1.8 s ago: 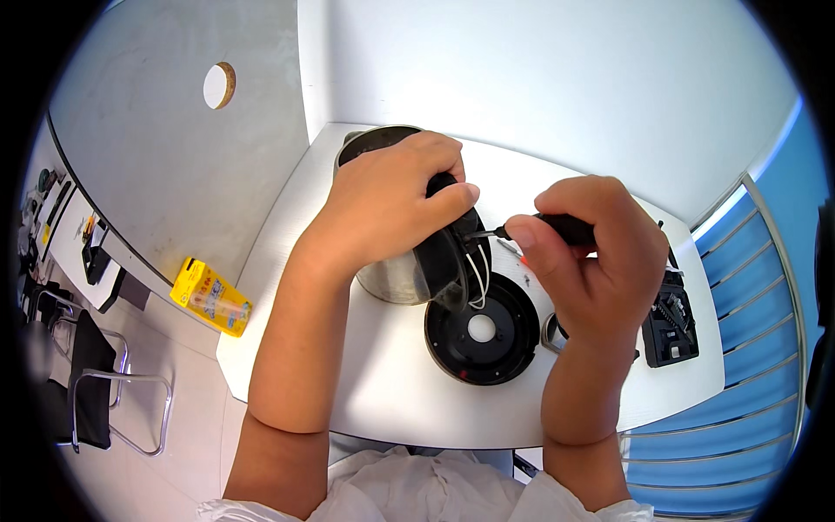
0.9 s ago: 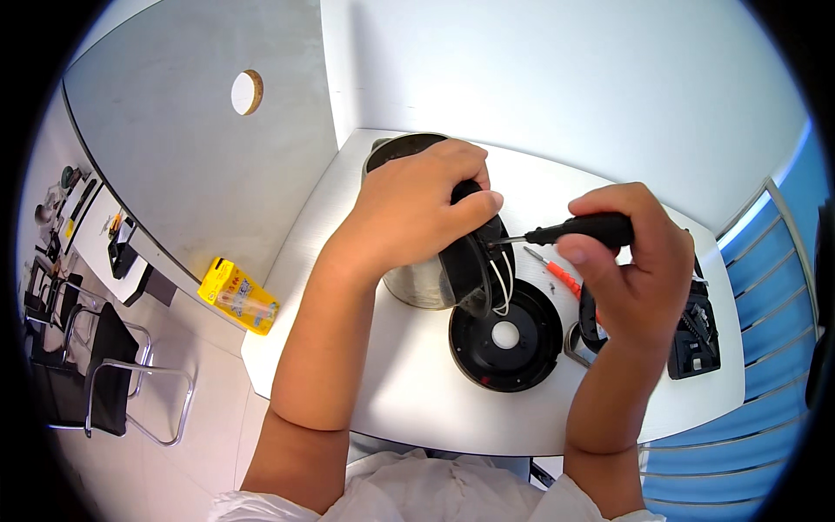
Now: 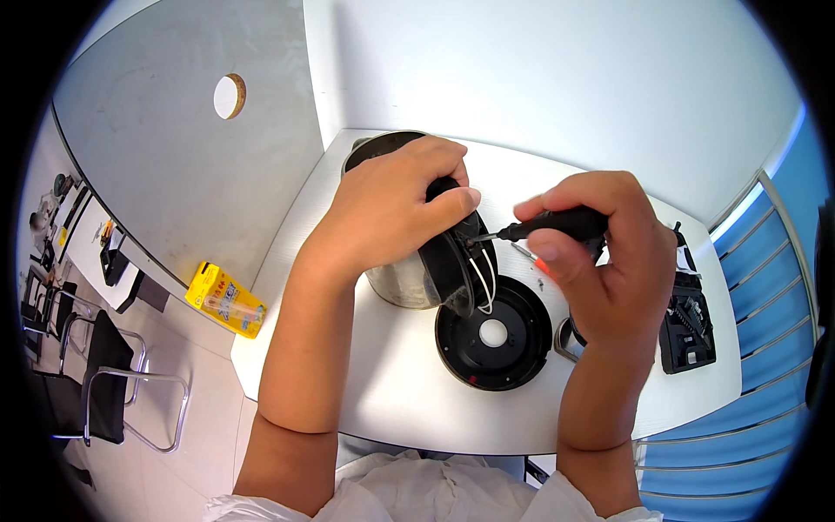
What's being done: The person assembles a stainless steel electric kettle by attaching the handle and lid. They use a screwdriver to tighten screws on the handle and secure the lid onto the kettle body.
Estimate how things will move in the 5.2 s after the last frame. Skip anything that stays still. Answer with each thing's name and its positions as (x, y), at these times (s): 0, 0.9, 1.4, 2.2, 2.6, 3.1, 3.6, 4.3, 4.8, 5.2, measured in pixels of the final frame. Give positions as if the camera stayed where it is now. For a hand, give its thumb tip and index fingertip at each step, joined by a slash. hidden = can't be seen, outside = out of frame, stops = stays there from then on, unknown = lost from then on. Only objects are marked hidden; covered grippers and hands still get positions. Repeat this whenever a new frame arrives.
black-handled screwdriver: (541, 227) (536, 239) (536, 225) (525, 234) (527, 239) (535, 239) (537, 231) (537, 218) (540, 267) (540, 235)
right hand: (533, 232)/(544, 217) (585, 257)/(544, 214) (562, 195)/(543, 197) (484, 253)/(525, 217) (506, 250)/(500, 211) (529, 256)/(539, 215) (519, 246)/(510, 203) (507, 235)/(547, 193) (516, 280)/(494, 243) (547, 247)/(539, 208)

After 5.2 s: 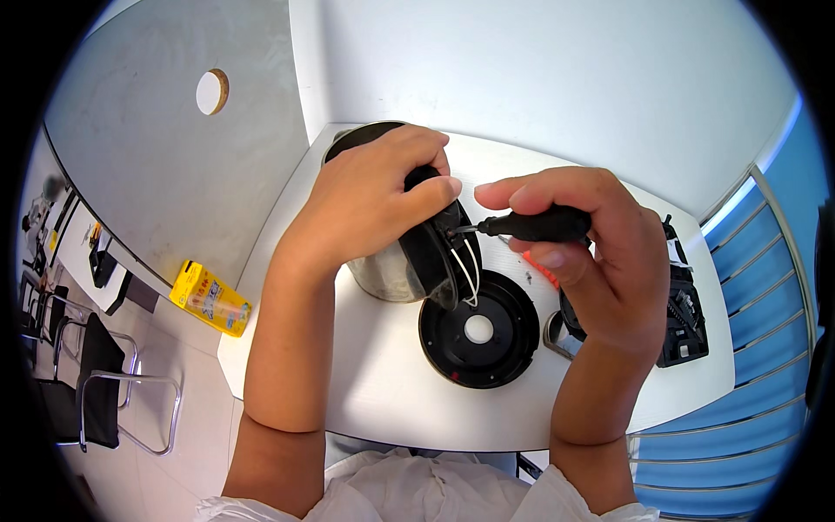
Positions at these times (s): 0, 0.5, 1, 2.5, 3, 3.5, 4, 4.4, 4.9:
black-handled screwdriver: (524, 226) (527, 220) (520, 220) (516, 226) (506, 222) (509, 222) (529, 228) (526, 249) (509, 223)
right hand: (531, 239)/(524, 198) (494, 211)/(523, 191) (525, 239)/(512, 189) (496, 237)/(489, 205) (480, 243)/(509, 197) (504, 239)/(495, 177) (514, 201)/(539, 182) (546, 283)/(530, 210) (515, 192)/(521, 164)

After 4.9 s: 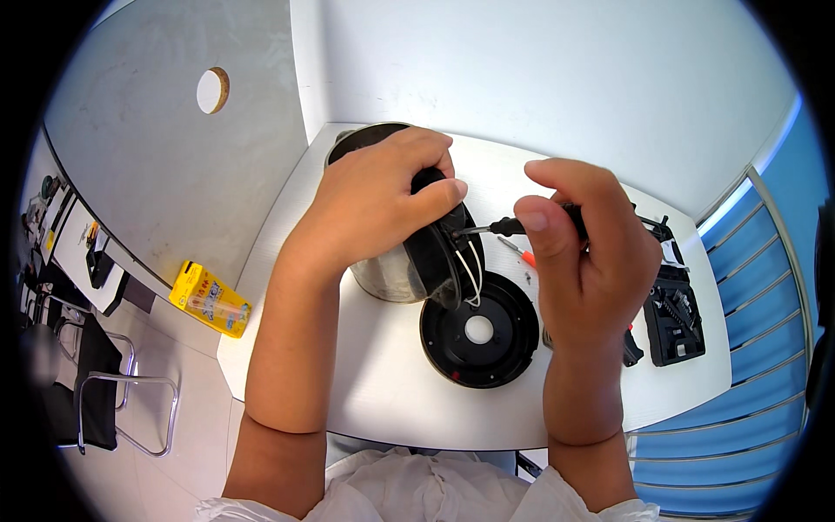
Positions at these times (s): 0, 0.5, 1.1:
black-handled screwdriver: (518, 226) (529, 215) (635, 232)
right hand: (526, 195)/(530, 167) (503, 222)/(532, 195) (695, 195)/(679, 183)

